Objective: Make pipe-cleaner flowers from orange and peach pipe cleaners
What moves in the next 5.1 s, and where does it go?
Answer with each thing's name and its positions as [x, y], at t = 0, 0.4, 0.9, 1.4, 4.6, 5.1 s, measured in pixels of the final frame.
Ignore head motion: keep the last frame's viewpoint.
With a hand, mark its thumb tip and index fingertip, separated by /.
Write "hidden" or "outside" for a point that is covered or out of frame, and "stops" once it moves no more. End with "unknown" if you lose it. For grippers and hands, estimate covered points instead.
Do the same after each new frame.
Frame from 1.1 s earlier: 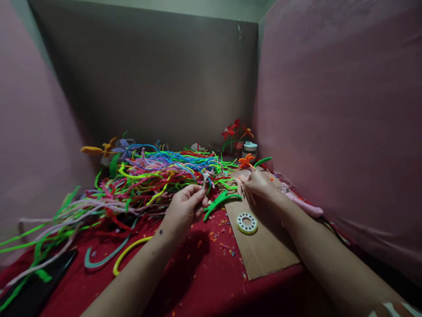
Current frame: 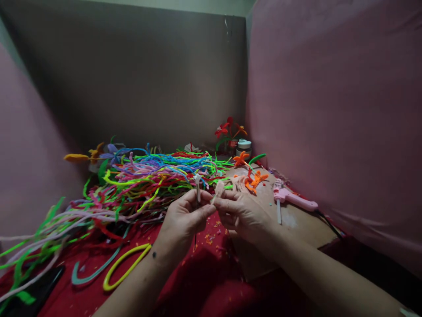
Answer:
wire flower stem with white stamens: [198, 192] [198, 190] [196, 192] [173, 187] stops
peach pipe-cleaner petal: [218, 190] [218, 189] [218, 188] [192, 174] [190, 179] [189, 178]
pink hot glue gun: [286, 195] [285, 194] [284, 188] [242, 167] hidden hidden
left hand: [217, 206]/[213, 204] [214, 201]/[210, 202] [216, 199]/[211, 201] [190, 187]/[186, 189] stops
right hand: [213, 204]/[215, 205] [292, 202]/[287, 190] [288, 195]/[285, 183] [239, 176]/[235, 180] unknown

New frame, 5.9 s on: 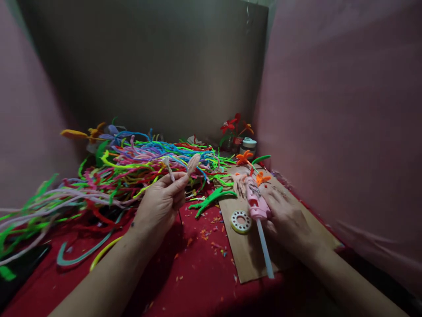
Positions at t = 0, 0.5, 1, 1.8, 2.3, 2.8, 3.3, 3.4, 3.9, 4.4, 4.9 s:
wire flower stem with white stamens: [172, 176] [178, 179] [184, 181] [196, 183] [206, 184] [209, 184] [210, 185] [210, 185] [211, 186] stops
peach pipe-cleaner petal: [193, 164] [200, 167] [206, 170] [222, 170] [221, 173] [223, 174] [224, 176] [224, 176] [225, 177] [224, 179] [221, 182]
pink hot glue gun: [255, 200] [282, 197] stops
left hand: [191, 178]/[185, 178] [197, 181]/[192, 181] [203, 185]/[198, 187] [198, 178]/[201, 185] [208, 185]/[204, 194] [211, 186]/[207, 195] [211, 187]/[207, 197] [211, 188]/[207, 197] [214, 189]/[208, 199] [215, 195]/[212, 200] [212, 197]/[211, 205]
right hand: [257, 209]/[256, 191] [280, 201]/[284, 196] [259, 189]/[256, 189] [215, 185]/[218, 190] [213, 187]/[215, 191] [212, 188]/[213, 189] [213, 187]/[219, 190] [212, 188]/[219, 190] [211, 190]/[215, 197] [212, 190]/[215, 189] [212, 192]/[216, 194]

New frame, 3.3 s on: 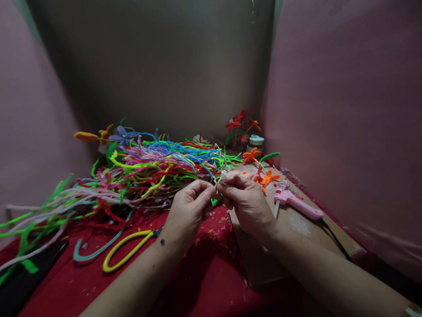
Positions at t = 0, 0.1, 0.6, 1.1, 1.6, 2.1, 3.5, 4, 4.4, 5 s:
wire flower stem with white stamens: [217, 184] [217, 184] [218, 185] [222, 183] [221, 184] [207, 182] [203, 183] [222, 195] [215, 192] [209, 186]
peach pipe-cleaner petal: [231, 174] [231, 174] [232, 176] [232, 178] [228, 181] [210, 168] [205, 167] [221, 179] [215, 172] [208, 168]
peach pipe-cleaner petal: hidden hidden hidden hidden hidden hidden hidden [233, 177] [229, 178] [223, 175]
left hand: [218, 187]/[214, 196] [218, 187]/[214, 196] [221, 188]/[215, 198] [223, 194]/[220, 199] [219, 196]/[218, 204] [213, 186]/[208, 192] [209, 184]/[203, 189] [226, 192]/[227, 197] [222, 190]/[223, 196] [216, 186]/[216, 192]
right hand: [220, 186]/[226, 189] [219, 187]/[227, 189] [218, 189]/[222, 196] [219, 189]/[222, 188] [219, 191]/[223, 193] [229, 180]/[228, 177] unknown

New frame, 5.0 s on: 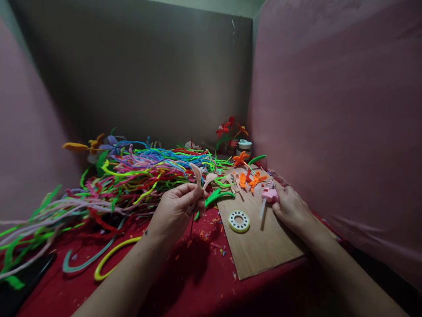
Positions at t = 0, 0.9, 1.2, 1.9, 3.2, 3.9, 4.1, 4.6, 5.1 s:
wire flower stem with white stamens: [198, 189] [167, 178] [172, 179] [175, 180] [178, 181] stops
peach pipe-cleaner petal: [196, 173] [162, 162] [168, 164] [172, 165] [177, 166] [176, 166] [175, 166] [173, 165] [177, 166]
peach pipe-cleaner petal: [210, 178] [179, 164] [184, 168] [185, 170] [187, 171] [187, 171] [186, 171] [186, 169] [190, 170]
pink hot glue gun: [271, 194] [227, 159] [220, 179] [220, 181] [220, 182] [219, 184] [218, 184] [232, 194] [277, 194]
left hand: [204, 189]/[205, 195] [175, 174]/[173, 184] [180, 177]/[177, 185] [183, 178]/[180, 187] [183, 179]/[182, 187] [182, 179]/[181, 187] [181, 179]/[180, 187] [182, 178]/[179, 186] [186, 180]/[185, 185]
right hand: [277, 200]/[273, 185] [225, 172]/[223, 170] [216, 193]/[216, 194] [215, 196]/[219, 197] [215, 196]/[223, 200] [215, 196]/[220, 199] [214, 198]/[215, 197] [238, 203]/[230, 189] [280, 199]/[281, 196]

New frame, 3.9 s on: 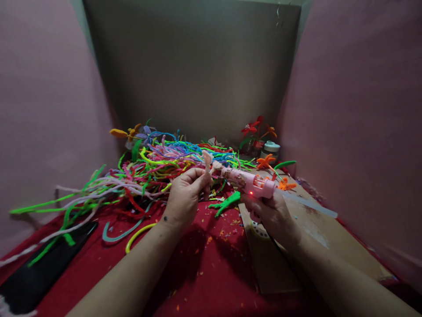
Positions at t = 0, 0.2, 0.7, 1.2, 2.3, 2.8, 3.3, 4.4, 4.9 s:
wire flower stem with white stamens: [207, 174] [206, 174] [207, 174] [210, 175] [223, 185] [229, 188] [229, 189] [235, 190] [237, 188]
peach pipe-cleaner petal: [207, 159] [206, 159] [205, 158] [209, 159] [219, 168] [226, 169] [227, 170] [233, 170] [235, 169]
peach pipe-cleaner petal: [217, 166] [216, 166] [217, 164] [221, 165] [255, 166] [248, 168] [248, 170] [251, 175] [253, 175]
pink hot glue gun: [253, 184] [253, 184] [265, 198] [310, 206] [315, 212] stops
left hand: [213, 173]/[209, 181] [212, 173]/[208, 181] [212, 173]/[208, 180] [217, 175]/[214, 180] [229, 183]/[228, 189] [232, 189]/[232, 195] [232, 193]/[231, 202] [239, 195]/[241, 206] [236, 200]/[235, 217]
right hand: [243, 196]/[247, 201] [242, 198]/[242, 198] [267, 208]/[259, 191] [313, 212]/[313, 209] [240, 178]/[244, 187] [232, 182]/[234, 188] [233, 185]/[235, 191] [236, 189]/[237, 197] [238, 191]/[241, 198]

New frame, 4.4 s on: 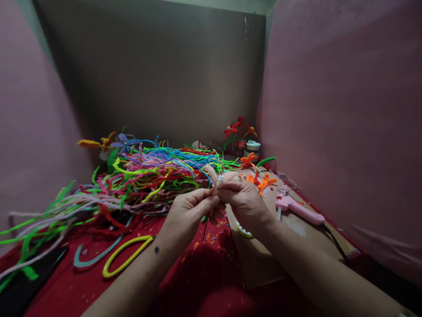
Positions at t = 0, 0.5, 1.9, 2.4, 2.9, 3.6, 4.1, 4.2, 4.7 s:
wire flower stem with white stamens: [214, 194] [215, 192] [198, 183] [195, 184] [205, 191] [219, 199] [216, 196] [217, 195] [211, 192]
peach pipe-cleaner petal: [211, 173] [213, 173] [194, 162] [192, 163] [202, 169] [221, 178] [216, 176] [217, 176] [212, 172]
peach pipe-cleaner petal: [229, 177] [230, 177] [208, 163] [205, 162] [213, 167] [231, 182] [227, 180] [229, 179] [223, 175]
peach pipe-cleaner petal: hidden hidden [240, 181] [246, 176] [228, 174] [236, 185] [236, 187] [236, 186] [230, 179]
left hand: [219, 198]/[221, 208] [216, 203]/[216, 220] [204, 183]/[205, 193] [201, 181]/[204, 191] [213, 187]/[218, 192] [222, 199]/[226, 214] [220, 197]/[224, 210] [221, 197]/[225, 211] [217, 193]/[219, 205]
right hand: [214, 192]/[216, 200] [216, 195]/[219, 201] [244, 189]/[245, 190] [254, 184]/[254, 188] [228, 195]/[228, 197] [235, 186]/[232, 194] [238, 192]/[239, 190] [242, 192]/[239, 193] [294, 206]/[288, 190]

